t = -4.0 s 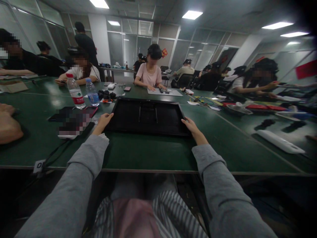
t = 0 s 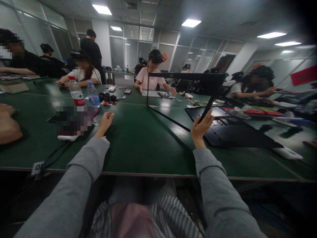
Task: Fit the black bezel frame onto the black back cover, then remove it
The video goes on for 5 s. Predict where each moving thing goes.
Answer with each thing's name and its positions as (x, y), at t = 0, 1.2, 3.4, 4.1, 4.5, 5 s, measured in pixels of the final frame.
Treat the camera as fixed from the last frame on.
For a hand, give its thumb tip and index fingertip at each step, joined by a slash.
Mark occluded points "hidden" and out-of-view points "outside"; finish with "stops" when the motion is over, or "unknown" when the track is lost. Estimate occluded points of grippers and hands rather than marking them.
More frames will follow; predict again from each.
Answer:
black rectangular bezel frame: (179, 99) (147, 120) hidden (147, 112) (145, 113) (145, 116)
black plastic back cover: (228, 128) (228, 128) (165, 115) (147, 117) stops
left hand: (113, 114)/(111, 112) (115, 121)/(115, 122) unknown
right hand: (199, 118)/(208, 109) (181, 127)/(180, 126) (184, 124)/(189, 118) (180, 118)/(182, 117) (181, 122)/(180, 118) (179, 124)/(178, 120)

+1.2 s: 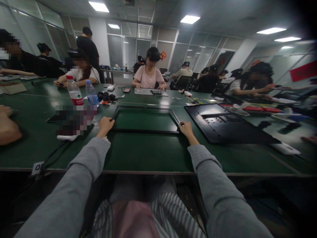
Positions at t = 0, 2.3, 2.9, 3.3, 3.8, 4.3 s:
black rectangular bezel frame: (147, 119) hidden (146, 111) (144, 112) (144, 114) (144, 115)
black plastic back cover: (225, 124) (164, 113) (146, 116) stops
right hand: (180, 125)/(179, 124) (183, 122)/(188, 116) (179, 116)/(181, 115) (180, 121)/(179, 116) (178, 122)/(177, 118) (177, 122)/(177, 117)

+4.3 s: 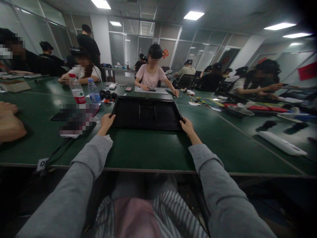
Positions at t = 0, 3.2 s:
black rectangular bezel frame: (146, 113) (201, 101)
black plastic back cover: (147, 114) (230, 123)
right hand: (180, 121)/(180, 116) (204, 117)/(211, 107)

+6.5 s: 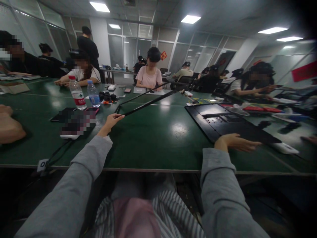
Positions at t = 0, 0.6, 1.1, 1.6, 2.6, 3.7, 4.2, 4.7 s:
black rectangular bezel frame: (151, 99) (146, 86) (150, 90) (151, 103) (147, 113) (146, 115) (146, 115) (147, 118)
black plastic back cover: (225, 123) (214, 119) (164, 114) (148, 115) (147, 114) (146, 116) (146, 116) (147, 119)
left hand: (126, 116)/(122, 117) (122, 112)/(119, 114) (124, 113)/(119, 114) (126, 119)/(122, 117) (125, 126)/(121, 124) (114, 116)/(113, 118) (114, 116)/(112, 117) (113, 117)/(110, 118)

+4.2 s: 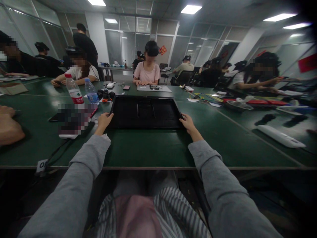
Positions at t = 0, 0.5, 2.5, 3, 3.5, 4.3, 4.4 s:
black rectangular bezel frame: (146, 112) (147, 115) (234, 115) (202, 95) (160, 97) (146, 113) (145, 115)
black plastic back cover: (146, 113) (147, 116) (222, 117) stops
left hand: (113, 114)/(111, 115) (112, 115)/(109, 116) (109, 116)/(107, 113) (109, 115)/(106, 112) (114, 112)/(108, 109) (113, 117)/(112, 118) (114, 118)/(113, 120)
right hand: (178, 118)/(179, 112) (178, 116)/(178, 113) (234, 133)/(253, 131) (205, 113)/(216, 103) (194, 111)/(199, 103) (180, 120)/(179, 115) (180, 121)/(179, 116)

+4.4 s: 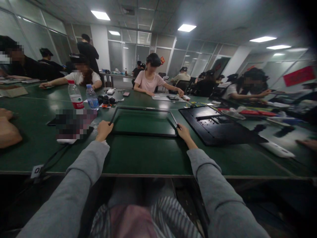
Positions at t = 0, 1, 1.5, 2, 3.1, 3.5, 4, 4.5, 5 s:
black rectangular bezel frame: (144, 122) (147, 118) (148, 117) (146, 98) (149, 112) (148, 115) (148, 117) (145, 119) (145, 119)
black plastic back cover: (218, 126) (218, 126) (217, 125) (199, 119) (148, 118) (148, 118) (148, 118) (145, 120) (145, 119)
right hand: (177, 128)/(176, 124) (189, 123)/(193, 116) (224, 139)/(241, 144) (192, 125)/(203, 120) (181, 121)/(182, 119) (180, 125)/(179, 122) (179, 126)/(178, 124) (175, 124)/(176, 120) (175, 124)/(177, 121)

